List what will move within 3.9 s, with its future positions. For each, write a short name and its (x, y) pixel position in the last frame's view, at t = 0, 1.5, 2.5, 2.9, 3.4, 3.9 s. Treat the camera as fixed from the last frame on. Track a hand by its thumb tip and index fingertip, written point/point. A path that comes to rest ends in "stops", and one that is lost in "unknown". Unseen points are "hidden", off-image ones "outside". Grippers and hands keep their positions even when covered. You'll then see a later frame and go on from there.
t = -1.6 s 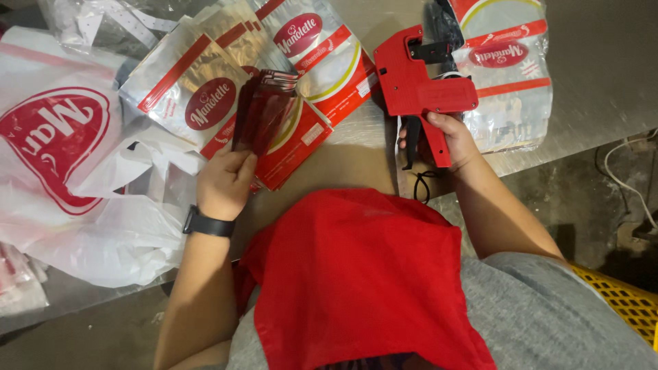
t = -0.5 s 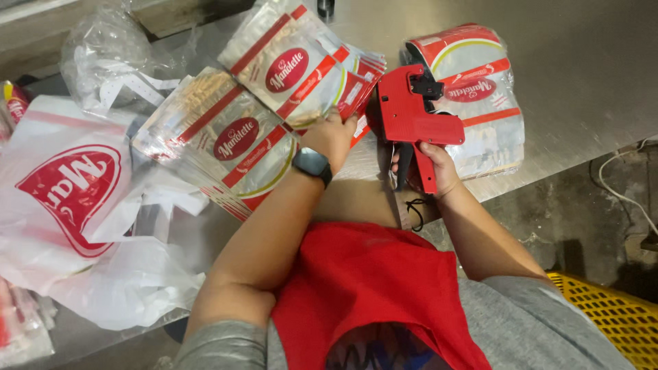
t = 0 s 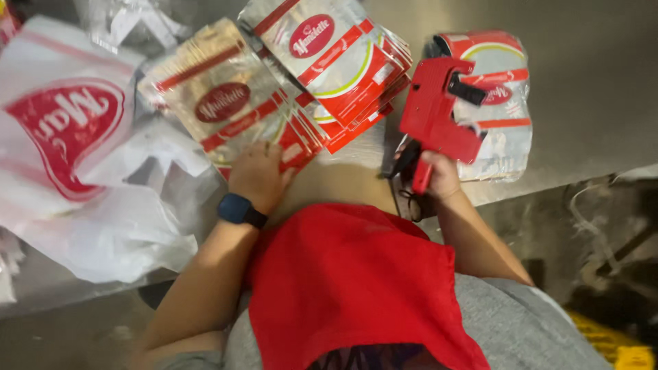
red price label gun: (437, 115) (358, 133) (354, 137) (355, 140) (368, 122) (352, 131)
stack of gold and red pouches: (231, 108) (199, 123) (203, 122) (205, 120) stops
left hand: (296, 172)/(283, 151) (268, 151)/(263, 152) (277, 157)/(270, 156) (276, 160)/(277, 157) (279, 159)/(275, 159) (279, 148)/(273, 154)
right hand: (424, 156)/(409, 140) (359, 174)/(359, 155) (354, 179)/(359, 148) (362, 178)/(366, 141) (366, 166)/(365, 148) (353, 175)/(360, 144)

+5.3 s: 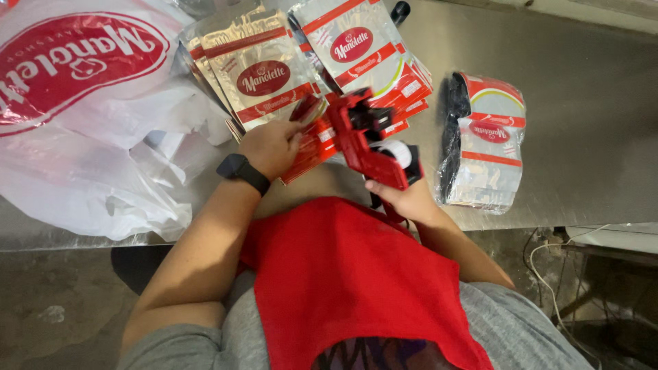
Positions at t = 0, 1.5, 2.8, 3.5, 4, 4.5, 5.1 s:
red price label gun: (372, 147) (378, 145) (413, 102) stops
left hand: (299, 135)/(304, 126) (307, 157)/(298, 136) (306, 162)/(296, 124) stops
right hand: (367, 185)/(377, 154) (374, 183)/(381, 158) (342, 124)/(337, 118) (318, 115)/(325, 112) (317, 122)/(320, 110) stops

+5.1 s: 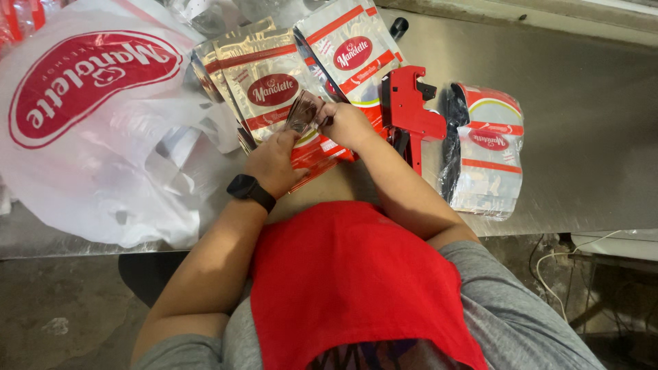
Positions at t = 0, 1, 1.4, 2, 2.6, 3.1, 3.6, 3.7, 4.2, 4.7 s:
right hand: (319, 130)/(321, 124) (320, 129)/(322, 128) (318, 131)/(322, 131) (321, 128)/(326, 123) (350, 128)/(354, 122) (335, 153)/(343, 150) (330, 153)/(336, 153) (328, 160)/(333, 159) (353, 174)/(343, 146) (398, 144)/(402, 130)

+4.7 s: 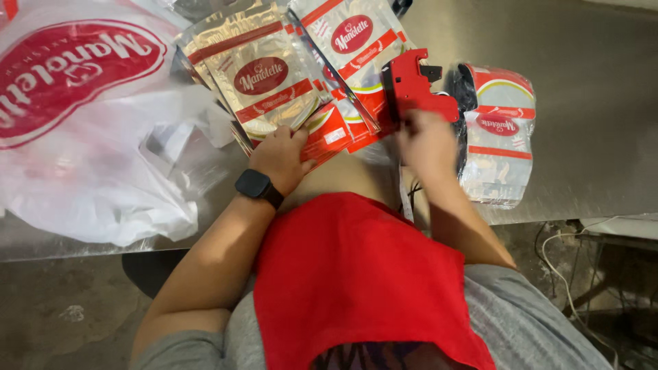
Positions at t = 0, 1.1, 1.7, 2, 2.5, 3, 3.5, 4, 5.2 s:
red price label gun: (419, 96) (479, 141) (387, 149) (396, 136) (385, 151) (378, 144) (399, 134) (377, 155) (378, 140)
left hand: (314, 164)/(304, 134) (281, 138)/(297, 105) (307, 161)/(299, 135) (304, 151)/(299, 135) (311, 159)/(306, 149) (298, 146)/(306, 135) (306, 163)/(305, 145) (300, 145)/(306, 136) (294, 139)/(299, 131)
right hand: (402, 132)/(406, 118) (452, 199)/(425, 169) (399, 187)/(396, 169) (399, 181)/(399, 158) (396, 189)/(393, 166) (384, 190)/(384, 162) (396, 177)/(397, 155) (387, 187)/(388, 149) (383, 184)/(384, 159)

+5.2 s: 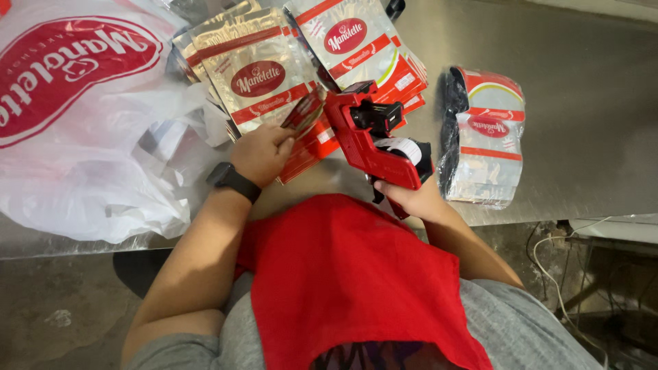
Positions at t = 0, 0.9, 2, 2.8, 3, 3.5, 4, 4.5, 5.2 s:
red price label gun: (373, 142) (378, 138) (397, 128) (370, 141) (370, 141) (394, 139) (353, 155) (392, 135) (392, 130)
left hand: (290, 141)/(295, 133) (289, 147)/(293, 134) (286, 145)/(284, 147) (278, 139)/(283, 133) (276, 141)/(284, 125) (303, 173)/(299, 152) (281, 145)/(292, 135) (287, 150)/(288, 146) (285, 162)/(285, 153)
right hand: (378, 186)/(379, 161) (379, 181)/(384, 154) (396, 170)/(396, 151) (372, 181)/(375, 154) (370, 183)/(374, 152) (394, 177)/(399, 151) (363, 190)/(368, 159) (388, 176)/(390, 157) (389, 171)/(392, 151)

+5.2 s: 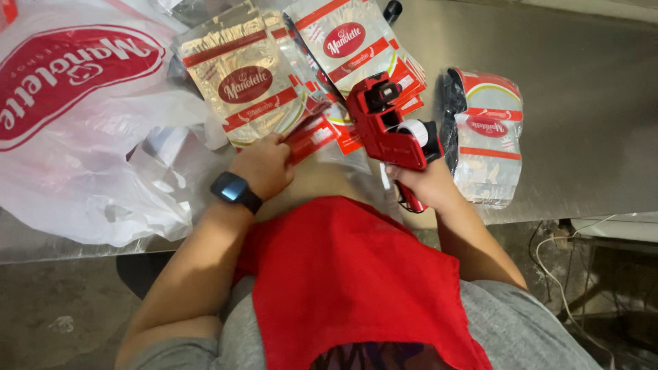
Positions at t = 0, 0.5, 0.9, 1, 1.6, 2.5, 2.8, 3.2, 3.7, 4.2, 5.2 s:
red price label gun: (391, 131) (372, 146) (368, 131) (362, 136) (384, 130) (377, 129) (344, 140) (377, 128) (372, 129) (349, 143) (375, 125)
left hand: (285, 163)/(285, 154) (290, 165)/(285, 156) (274, 157)/(278, 140) (266, 146)/(275, 133) (283, 155)/(279, 156) (280, 154)/(284, 147) (264, 142)/(278, 124) (279, 159)/(281, 148) (277, 161)/(280, 144) (266, 148)/(279, 130) (268, 151)/(273, 140)
right hand: (388, 172)/(392, 151) (376, 180)/(379, 148) (377, 174)/(381, 145) (367, 178)/(373, 144) (386, 171)/(388, 151) (381, 170)/(382, 147) (354, 181)/(359, 146) (378, 167)/(382, 144) (377, 171)/(380, 150) (358, 181)/(361, 147) (376, 167)/(379, 147)

